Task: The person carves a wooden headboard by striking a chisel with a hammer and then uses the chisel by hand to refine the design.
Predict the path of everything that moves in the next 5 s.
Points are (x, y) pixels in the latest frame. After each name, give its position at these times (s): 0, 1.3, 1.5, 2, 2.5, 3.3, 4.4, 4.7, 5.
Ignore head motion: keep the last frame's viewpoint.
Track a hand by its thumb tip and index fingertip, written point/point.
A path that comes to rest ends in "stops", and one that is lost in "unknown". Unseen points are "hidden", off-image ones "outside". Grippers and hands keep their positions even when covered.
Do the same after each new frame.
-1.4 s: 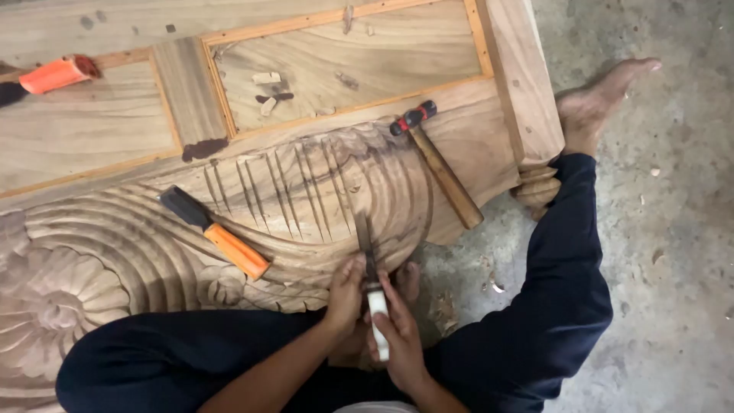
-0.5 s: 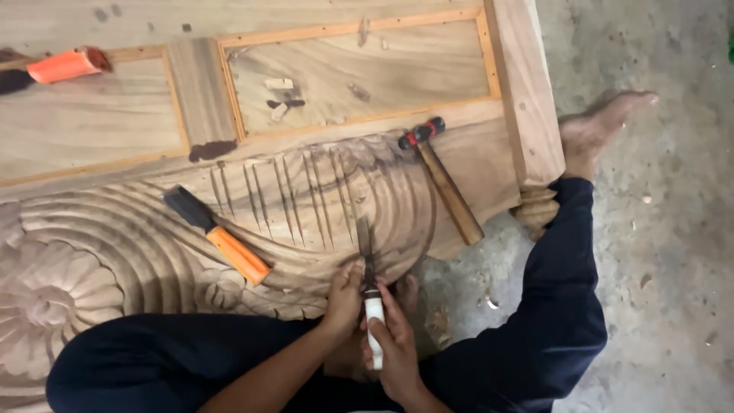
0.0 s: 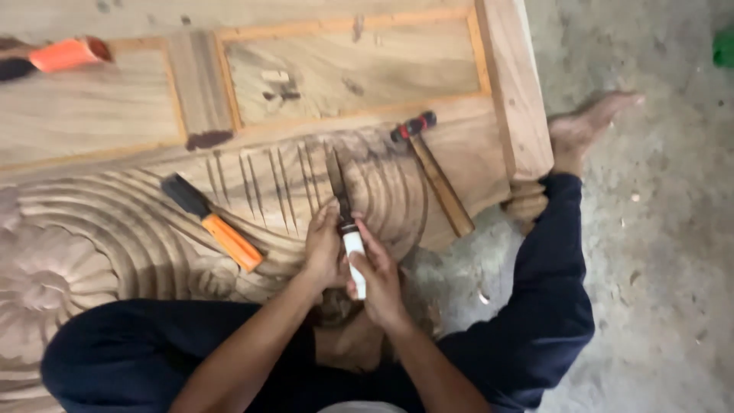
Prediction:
white-handled chisel: (347, 225) (368, 283) (365, 277) (359, 254) (365, 266) (368, 258) (373, 277) (374, 273) (371, 253)
left hand: (331, 206)/(351, 215) (367, 248)/(357, 255) (362, 241)/(355, 248) (357, 215)/(357, 225) (362, 238)/(360, 238) (364, 226)/(358, 237) (378, 237)/(365, 255) (377, 232)/(363, 253) (367, 216)/(372, 216)
right hand: (351, 255)/(359, 222) (368, 323)/(376, 287) (362, 316)/(371, 281) (354, 292)/(364, 259) (358, 305)/(368, 272) (365, 298)/(378, 262) (380, 301)/(380, 275) (379, 293)/(378, 269) (377, 277)/(379, 250)

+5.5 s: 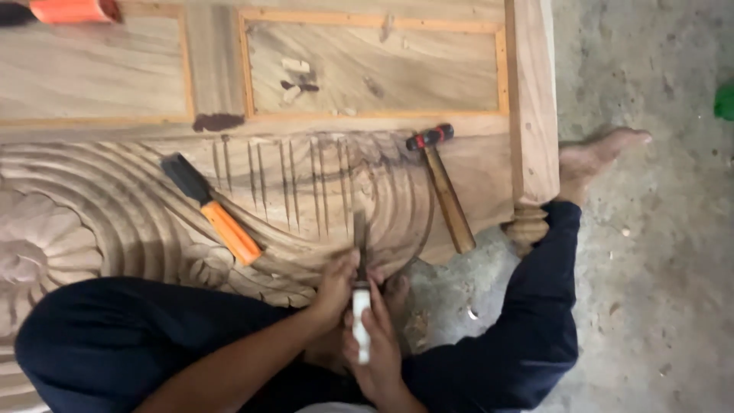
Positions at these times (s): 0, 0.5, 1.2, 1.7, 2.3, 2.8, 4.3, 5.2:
white-handled chisel: (361, 285) (362, 291) (363, 289) (361, 286) (361, 281) (350, 213) (364, 297) (369, 299)
left hand: (353, 253)/(370, 272) (354, 254)/(367, 273) (355, 255)/(371, 272) (351, 249)/(367, 268) (353, 245)/(363, 261) (340, 195)/(353, 202) (359, 265)/(343, 272) (358, 254)/(340, 243)
right hand: (366, 310)/(370, 280) (366, 314)/(369, 286) (370, 313)/(375, 287) (365, 308)/(367, 281) (367, 303)/(370, 276) (358, 236)/(355, 210) (383, 318)/(369, 296) (390, 323)/(372, 302)

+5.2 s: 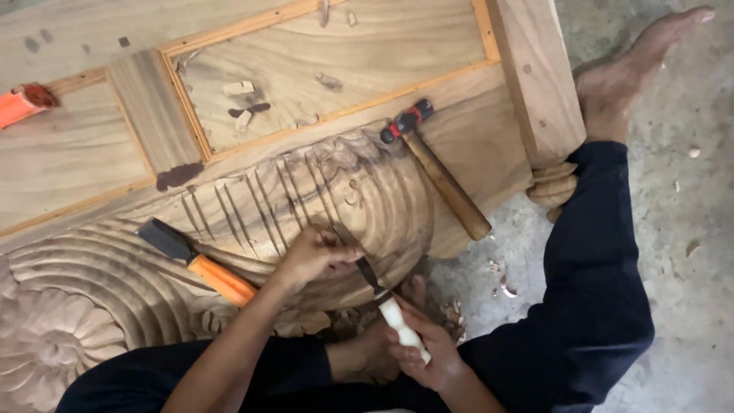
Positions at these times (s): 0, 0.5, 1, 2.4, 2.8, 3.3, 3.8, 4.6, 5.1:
white-handled chisel: (381, 294) (374, 287) (364, 274) (370, 271) (367, 270) (315, 225) (371, 308) (371, 306) (354, 278)
left hand: (356, 250)/(340, 239) (351, 243)/(348, 245) (345, 229)/(344, 228) (346, 231)/(341, 236) (342, 227)/(340, 229) (279, 184)/(283, 191) (352, 263)/(350, 261) (349, 259)/(341, 264) (331, 230)/(332, 232)
right hand: (408, 315)/(388, 293) (403, 307)/(384, 288) (391, 291)/(377, 274) (398, 292)/(380, 278) (395, 290)/(377, 272) (344, 262)/(328, 240) (389, 333)/(379, 303) (391, 328)/(378, 301) (374, 298)/(360, 271)

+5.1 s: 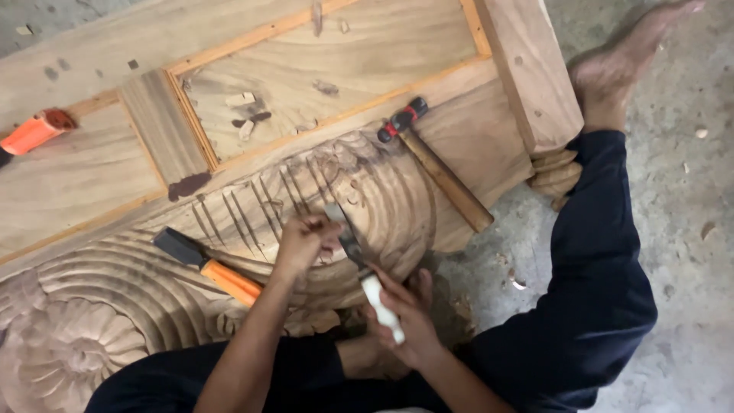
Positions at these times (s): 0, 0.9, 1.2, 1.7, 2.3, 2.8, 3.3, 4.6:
white-handled chisel: (364, 271) (386, 292) (389, 295) (364, 258) (386, 286) (382, 282) (360, 265) (374, 271)
left hand: (340, 225)/(342, 227) (361, 250)/(357, 251) (362, 254)/(361, 250) (335, 214)/(340, 216) (356, 245)/(356, 246) (356, 237)/(351, 244) (332, 223)/(333, 224) (358, 239)/(375, 247)
right hand: (383, 289)/(370, 264) (411, 314)/(394, 293) (413, 312)/(395, 290) (386, 284)/(373, 263) (411, 306)/(394, 284) (409, 301)/(391, 280) (385, 290)/(370, 265) (374, 303)/(383, 261)

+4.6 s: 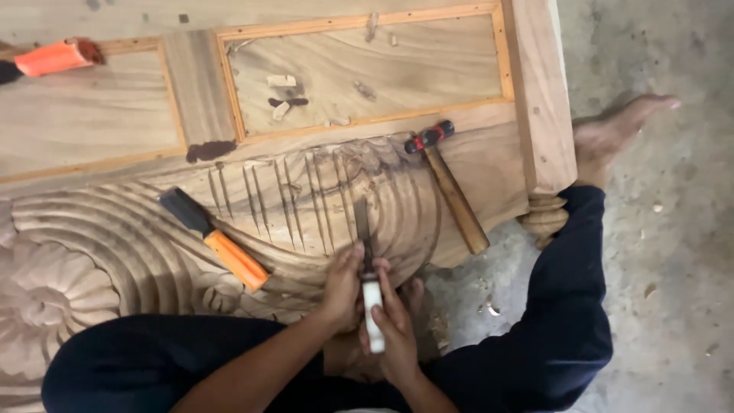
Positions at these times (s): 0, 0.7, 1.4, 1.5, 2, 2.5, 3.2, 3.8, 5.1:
white-handled chisel: (369, 275) (368, 267) (363, 236) (359, 215) (399, 254) (369, 284) (373, 288) (363, 265) (377, 271)
left hand: (356, 243)/(371, 253) (358, 235)/(373, 244) (349, 200)/(364, 203) (350, 193)/(364, 201) (328, 191)/(324, 158) (356, 244)/(345, 244) (356, 239)/(347, 242) (348, 216)/(344, 221) (358, 227)/(355, 228)
right hand: (370, 305)/(379, 267) (366, 299)/(380, 263) (359, 261)/(371, 221) (359, 261)/(372, 216) (397, 287)/(405, 253) (386, 307)/(376, 283) (390, 307)/(379, 282) (379, 287)/(369, 262) (401, 292)/(384, 276)

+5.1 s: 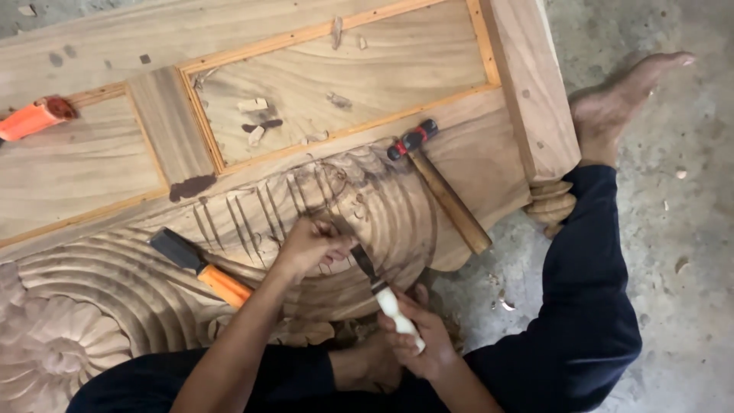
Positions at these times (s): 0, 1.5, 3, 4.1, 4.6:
white-handled chisel: (376, 282) (357, 264) (342, 265) (368, 275) (366, 260)
left hand: (351, 240)/(349, 241) (332, 223)/(334, 221) (328, 219)/(328, 216) (355, 243)/(370, 245) (342, 219)/(365, 234)
right hand: (403, 302)/(385, 285) (383, 288)/(366, 267) (361, 299)/(353, 266) (366, 312)/(376, 270) (364, 292)/(375, 249)

